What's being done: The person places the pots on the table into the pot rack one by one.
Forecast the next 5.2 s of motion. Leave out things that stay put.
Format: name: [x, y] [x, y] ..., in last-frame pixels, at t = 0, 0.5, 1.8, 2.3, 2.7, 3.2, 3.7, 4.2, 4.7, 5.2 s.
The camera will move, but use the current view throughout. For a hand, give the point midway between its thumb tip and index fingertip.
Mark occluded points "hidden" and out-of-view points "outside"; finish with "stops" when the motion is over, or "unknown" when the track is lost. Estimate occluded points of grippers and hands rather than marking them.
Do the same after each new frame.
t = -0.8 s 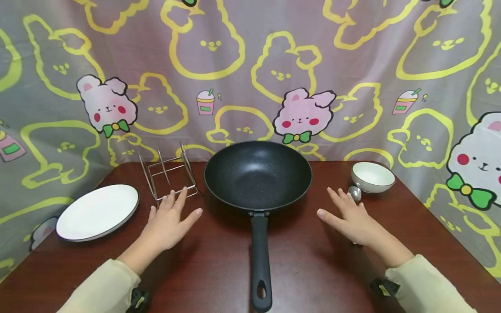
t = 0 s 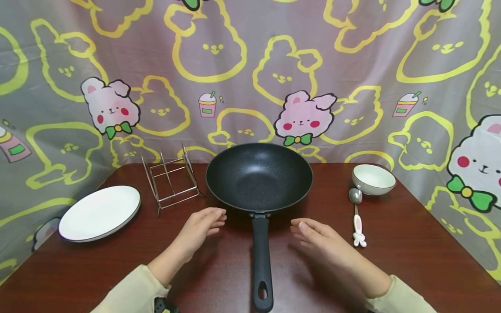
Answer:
black wok with long handle: [259, 183] [259, 183] [260, 182] [259, 182] [259, 182] [259, 182] [251, 171] [252, 160] [246, 154] [242, 143]
left hand: [222, 212] [240, 217] [263, 221] [265, 222] [265, 222] [264, 224] [260, 217] [258, 211] [253, 207] [248, 202]
right hand: [295, 225] [276, 239] [255, 245] [255, 246] [256, 247] [255, 254] [256, 251] [251, 249] [245, 246] [241, 245]

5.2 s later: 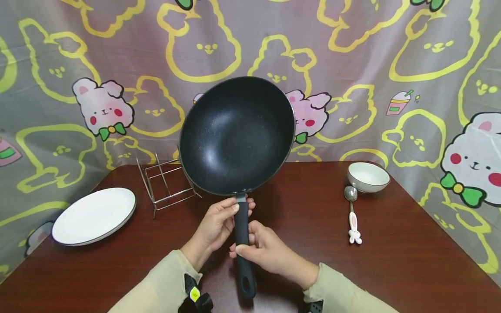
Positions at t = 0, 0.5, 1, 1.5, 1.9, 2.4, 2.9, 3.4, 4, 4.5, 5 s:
black wok with long handle: [237, 143] [230, 134] [214, 124] [195, 117] [185, 114] [163, 116] [140, 115] [135, 119] [138, 126] [136, 129] [136, 138]
left hand: [245, 202] [241, 200] [238, 202] [226, 198] [216, 196] [202, 195] [189, 193] [185, 193] stops
right hand: [237, 245] [233, 243] [230, 241] [222, 237] [210, 239] [196, 238] [183, 236] stops

